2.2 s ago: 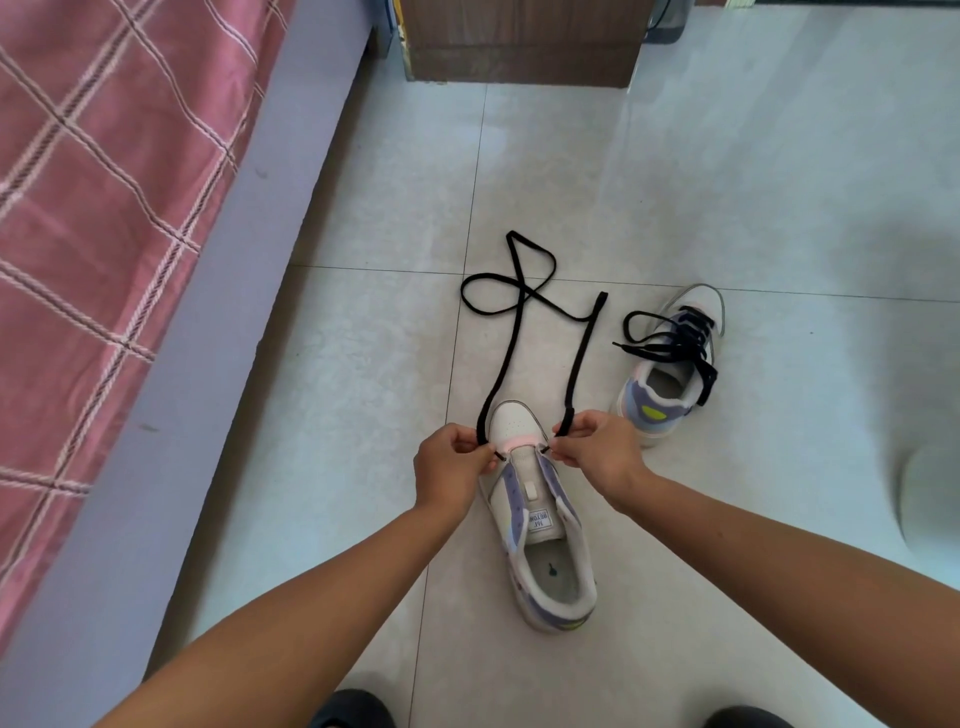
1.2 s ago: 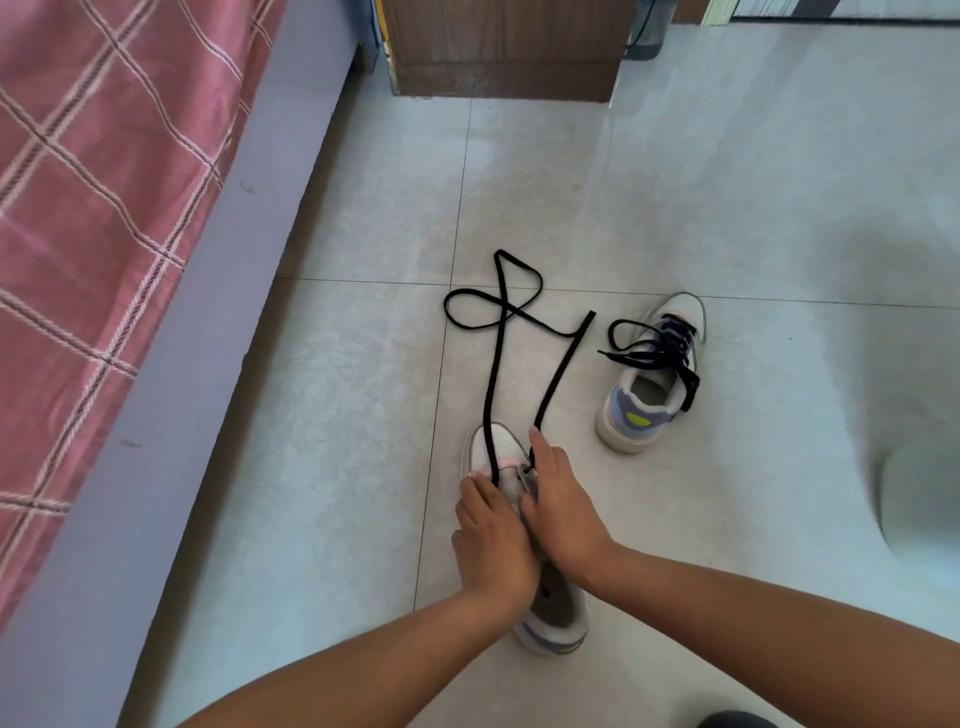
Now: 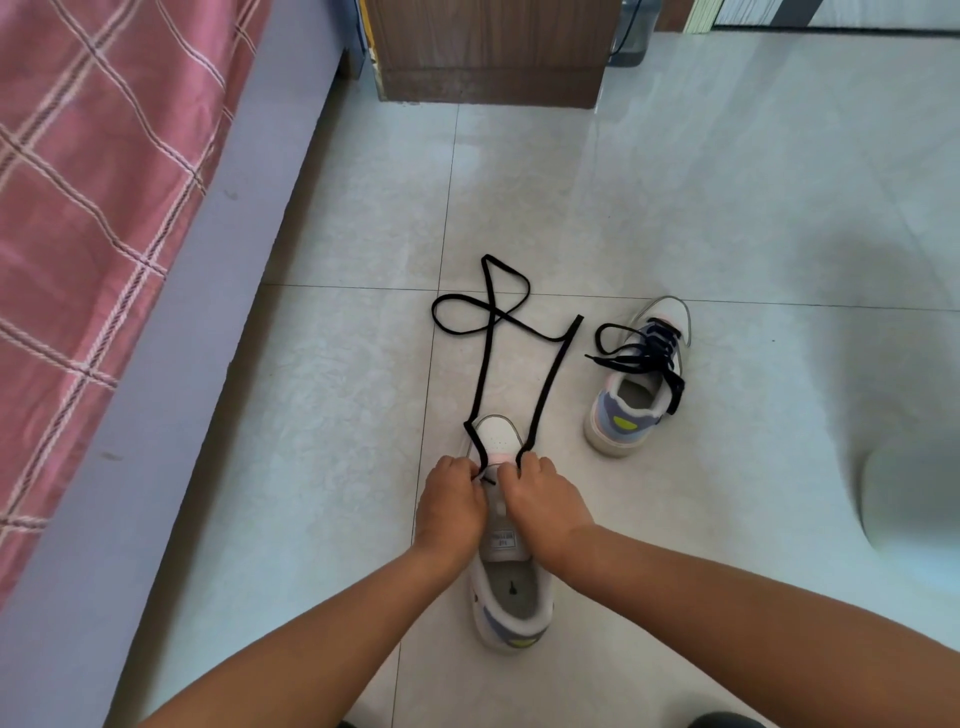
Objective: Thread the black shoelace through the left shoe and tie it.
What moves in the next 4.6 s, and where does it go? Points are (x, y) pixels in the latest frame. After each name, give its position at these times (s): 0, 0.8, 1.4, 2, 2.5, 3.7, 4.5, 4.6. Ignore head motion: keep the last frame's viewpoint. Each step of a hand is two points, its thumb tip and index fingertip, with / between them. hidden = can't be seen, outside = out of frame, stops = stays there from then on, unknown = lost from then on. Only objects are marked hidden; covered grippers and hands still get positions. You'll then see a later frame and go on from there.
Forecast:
white and purple sneaker: (507, 537) (513, 537) (524, 528) (522, 520) (515, 520) (514, 541) (488, 484) (483, 481)
black shoelace: (494, 317) (491, 319) (491, 320) (489, 319) (487, 321) (487, 323) (474, 331) (460, 348)
left hand: (471, 471)/(477, 471) (479, 476)/(481, 480) (479, 471)/(478, 471) (479, 469)/(479, 467) (479, 472)/(473, 470) (484, 472)/(478, 463) (480, 517)/(439, 472) (470, 508)/(436, 482)
right hand: (532, 545)/(521, 501) (510, 467)/(503, 467) (522, 471)/(523, 476) (528, 472)/(512, 461) (506, 445)/(510, 457) (525, 518)/(516, 492) (529, 546)/(494, 521) (531, 591)/(493, 580)

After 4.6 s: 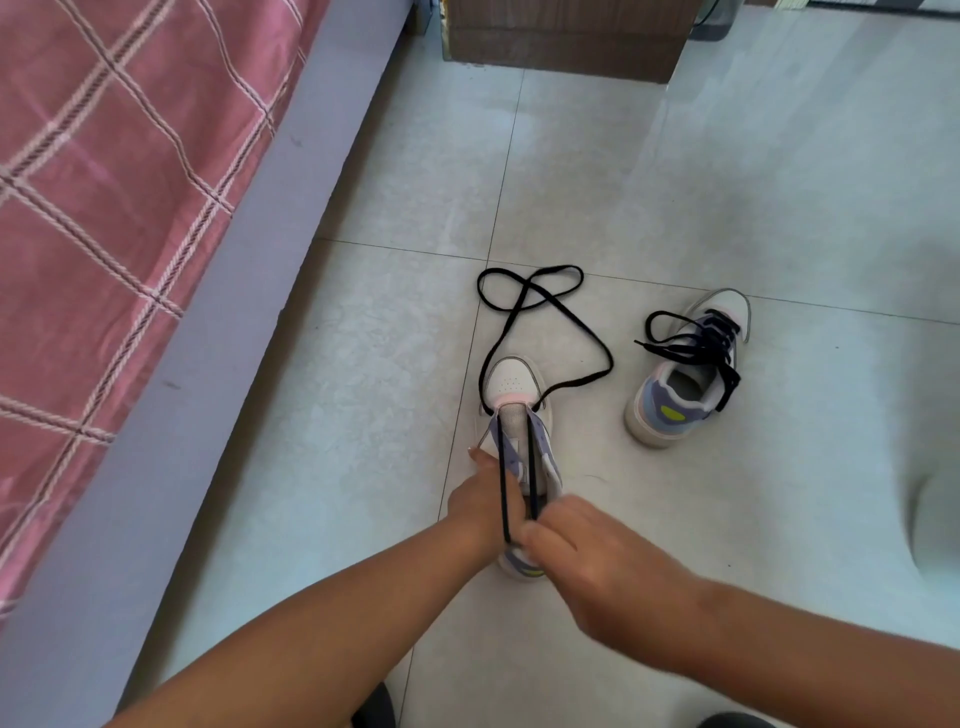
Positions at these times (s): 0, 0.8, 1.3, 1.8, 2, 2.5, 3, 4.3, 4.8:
white and purple sneaker: (518, 455) (529, 444) (529, 444) (547, 444) (518, 477) (537, 486) (537, 486) hidden hidden
black shoelace: (518, 315) (521, 426) (525, 413) (560, 471) (555, 467) (545, 474) (554, 461) hidden hidden
left hand: (503, 479)/(470, 450) (522, 441)/(554, 484) (518, 479)/(476, 437) (499, 459)/(500, 460) (489, 480)/(480, 466) (510, 360)/(492, 368) (539, 341)/(527, 343) unknown
right hand: (565, 566)/(529, 550) (547, 640)/(536, 629) (539, 442)/(526, 459) (546, 542)/(549, 604) (560, 526)/(568, 587) (555, 569)/(565, 618) (569, 569)/(577, 613) unknown

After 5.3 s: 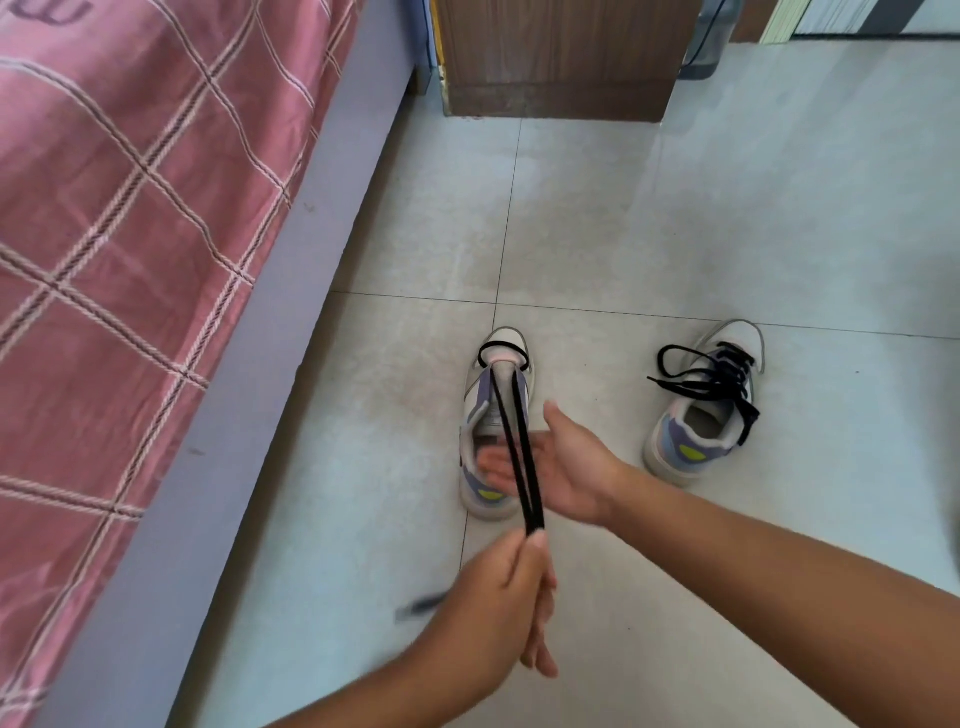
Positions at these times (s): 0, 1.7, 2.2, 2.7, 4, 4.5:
white and purple sneaker: (497, 420) hidden hidden (596, 493) stops
black shoelace: hidden hidden (518, 571) (575, 576) (564, 452) (563, 453)

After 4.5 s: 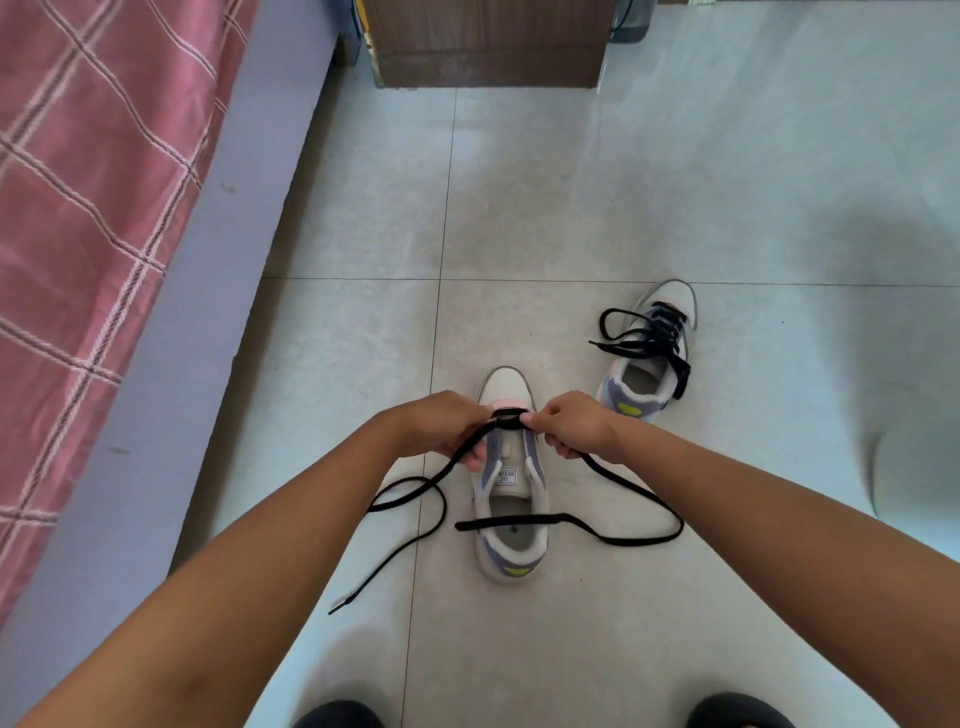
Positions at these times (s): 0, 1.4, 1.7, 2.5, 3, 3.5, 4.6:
black shoelace: (509, 420) (477, 271) (516, 380) (521, 409) stops
right hand: (519, 416)/(540, 432) outside outside (551, 431)/(553, 427) (568, 423)/(573, 415) (555, 420)/(569, 413) (544, 425)/(550, 433)

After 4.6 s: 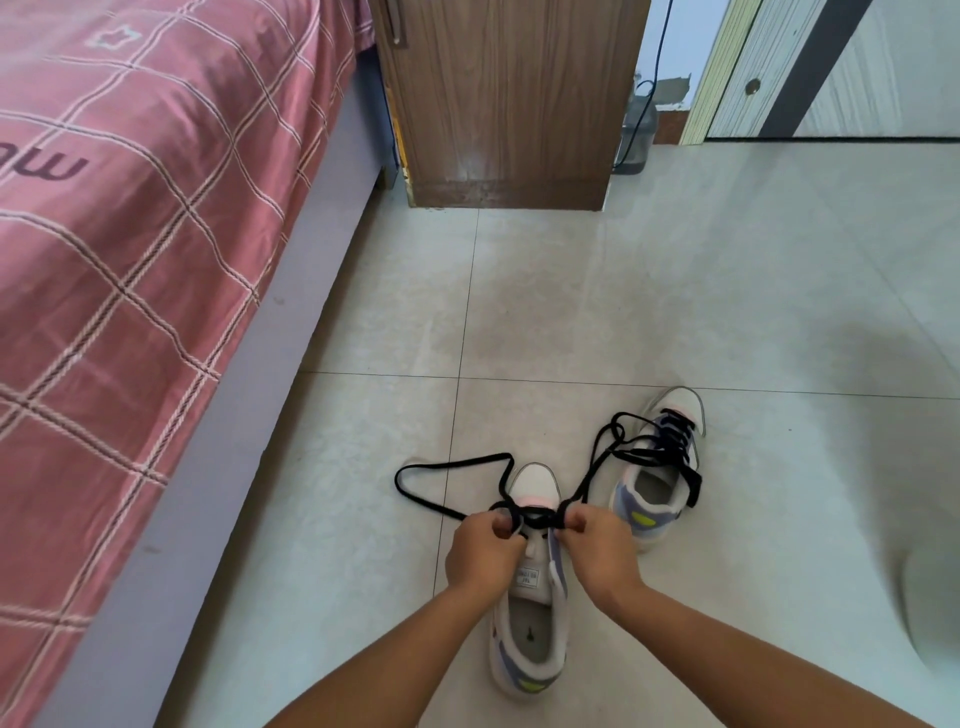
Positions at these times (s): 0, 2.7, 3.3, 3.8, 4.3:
white and purple sneaker: (530, 581) (514, 349) (491, 411) (468, 474) (468, 474)
black shoelace: (537, 516) (514, 242) (473, 426) (461, 517) (496, 519)
left hand: (519, 537)/(522, 545) (489, 337)/(500, 343) unknown
right hand: (558, 531)/(564, 542) (571, 348)/(537, 395) (475, 494)/(453, 515) outside (470, 469)/(460, 489)

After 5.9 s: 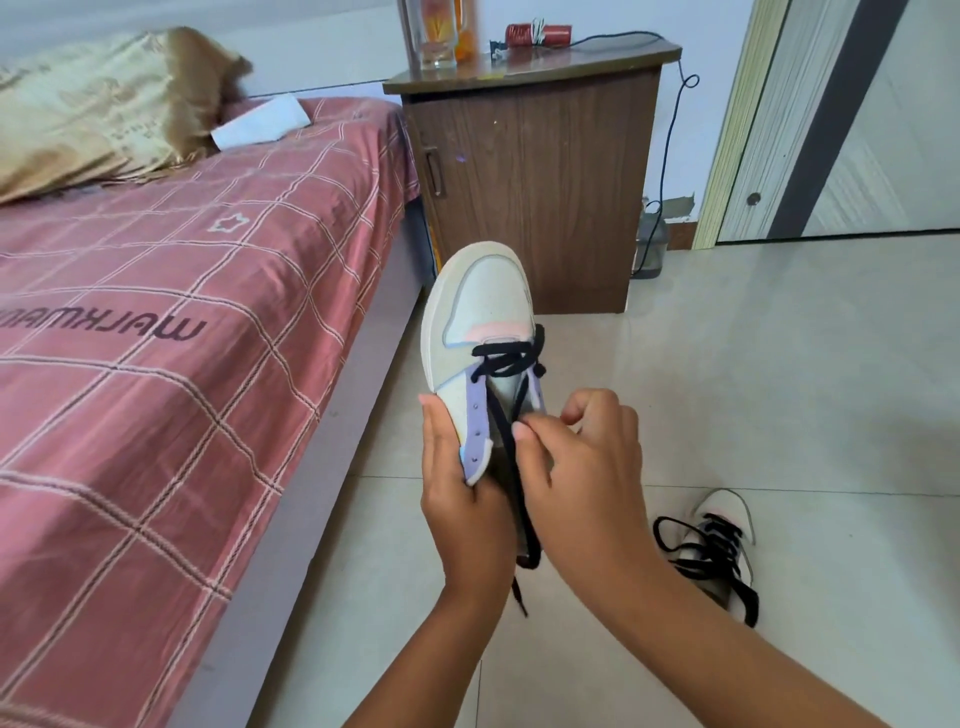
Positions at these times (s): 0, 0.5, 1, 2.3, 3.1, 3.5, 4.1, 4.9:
white and purple sneaker: (483, 383) (469, 379) (472, 385) (465, 409) (479, 437) (565, 643) (576, 520) outside
black shoelace: (507, 420) (505, 437) (509, 417) (475, 434) (493, 461) (580, 619) (627, 623) outside
left hand: (481, 457)/(429, 395) (450, 477)/(402, 393) (462, 447)/(405, 396) (426, 485)/(400, 399) (443, 507)/(452, 414) (560, 619)/(520, 586) outside (521, 699)/(520, 717)
right hand: (527, 424)/(527, 445) (508, 402)/(500, 428) (515, 399)/(526, 432) (466, 632)/(518, 668) (510, 402)/(533, 385) (599, 589)/(605, 607) (623, 521)/(617, 525) outside/(616, 717)

